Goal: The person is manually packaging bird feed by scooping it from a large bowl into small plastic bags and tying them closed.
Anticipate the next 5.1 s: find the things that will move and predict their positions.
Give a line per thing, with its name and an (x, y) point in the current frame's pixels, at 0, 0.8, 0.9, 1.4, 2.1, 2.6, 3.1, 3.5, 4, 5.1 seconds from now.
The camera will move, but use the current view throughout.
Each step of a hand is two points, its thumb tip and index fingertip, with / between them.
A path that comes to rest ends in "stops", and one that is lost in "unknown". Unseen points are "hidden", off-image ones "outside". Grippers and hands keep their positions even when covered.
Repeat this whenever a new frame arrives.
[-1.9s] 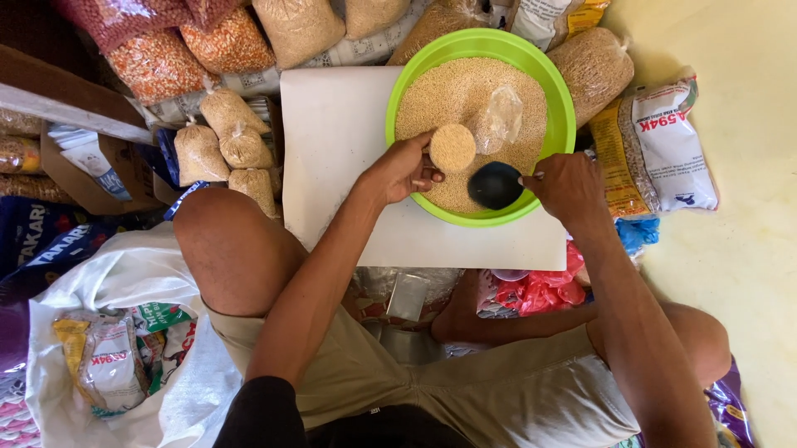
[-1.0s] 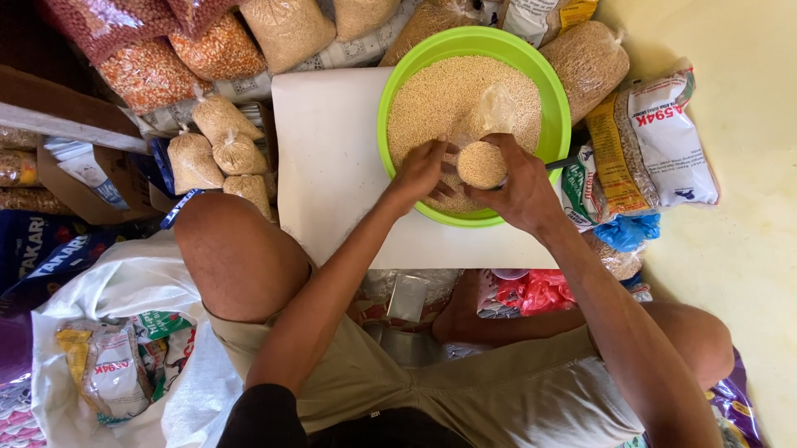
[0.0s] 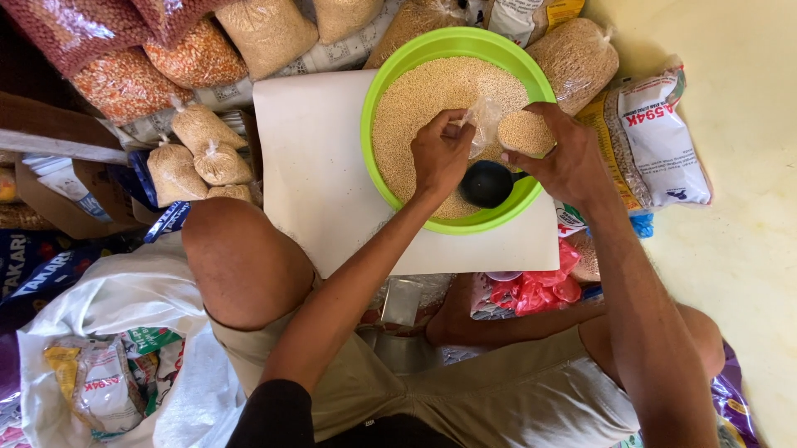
small clear plastic cup: (526, 133) (509, 121) (507, 120) (503, 118) (498, 116) (493, 109) (522, 101) (509, 149) stops
left hand: (470, 130)/(469, 116) (472, 118)/(472, 115) (471, 119)/(471, 114) (474, 121)/(475, 116) (473, 121)/(475, 115) (473, 118)/(476, 114) (468, 116)/(470, 113) (460, 114)/(464, 111) (458, 113)/(463, 109) (490, 165)/(476, 85)
right hand: (509, 155)/(528, 113) (508, 148)/(514, 98) (510, 148)/(512, 96) (511, 146)/(509, 91) (513, 147)/(504, 86) (510, 142)/(491, 85) (525, 130)/(540, 75) (519, 153)/(534, 101) (491, 125)/(504, 115) (500, 91)/(484, 87)

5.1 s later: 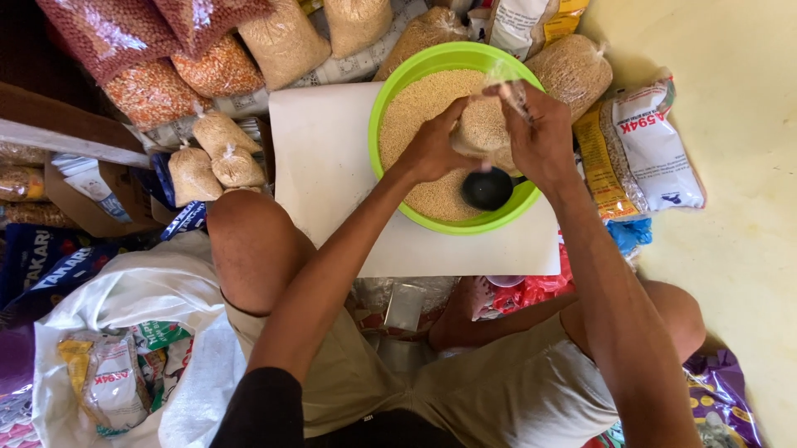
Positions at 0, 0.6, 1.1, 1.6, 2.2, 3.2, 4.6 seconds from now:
small clear plastic bag: (484, 123) (480, 128) (477, 130) (486, 145) (494, 143) (482, 167) (356, 200)
left hand: (491, 171)/(477, 96) (475, 175)/(459, 98) (490, 184)/(456, 101) (508, 143)/(511, 124) (499, 136)/(505, 147) (499, 134)/(495, 159) (359, 191)/(363, 187)
right hand: (499, 99)/(484, 96) (503, 92)/(489, 101) (510, 88)/(489, 99) (490, 107)/(495, 110) (503, 95)/(524, 114) (535, 66)/(555, 113) (372, 178)/(376, 191)

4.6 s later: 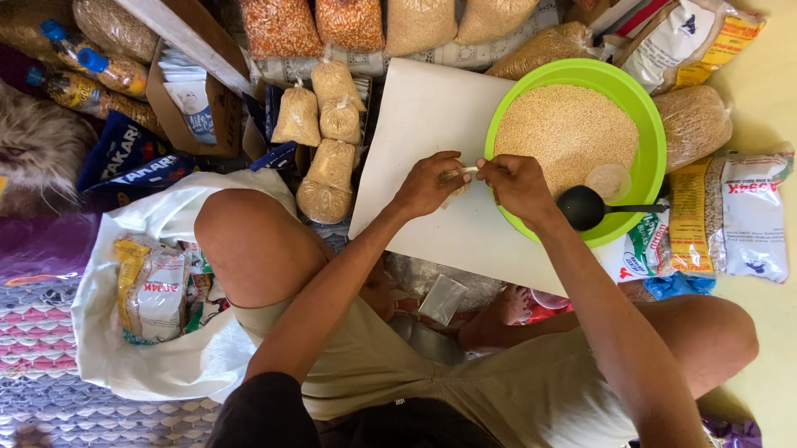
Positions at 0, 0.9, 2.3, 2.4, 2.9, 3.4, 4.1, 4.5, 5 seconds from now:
small clear plastic bag: (457, 185) (455, 174) (449, 189) (446, 191) (441, 190) (436, 187) stops
left hand: (463, 178)/(465, 175) (459, 178)/(464, 178) (457, 178)/(456, 182) (454, 176)/(455, 175) (441, 172)/(446, 172) (436, 172)/(439, 170) stops
right hand: (483, 169)/(482, 182) (464, 175)/(454, 159) (473, 172)/(470, 176) (467, 173)/(467, 178) (453, 172)/(453, 177) (444, 172)/(448, 170) (453, 170)/(444, 172) (446, 165)/(440, 166) (442, 168)/(442, 169)

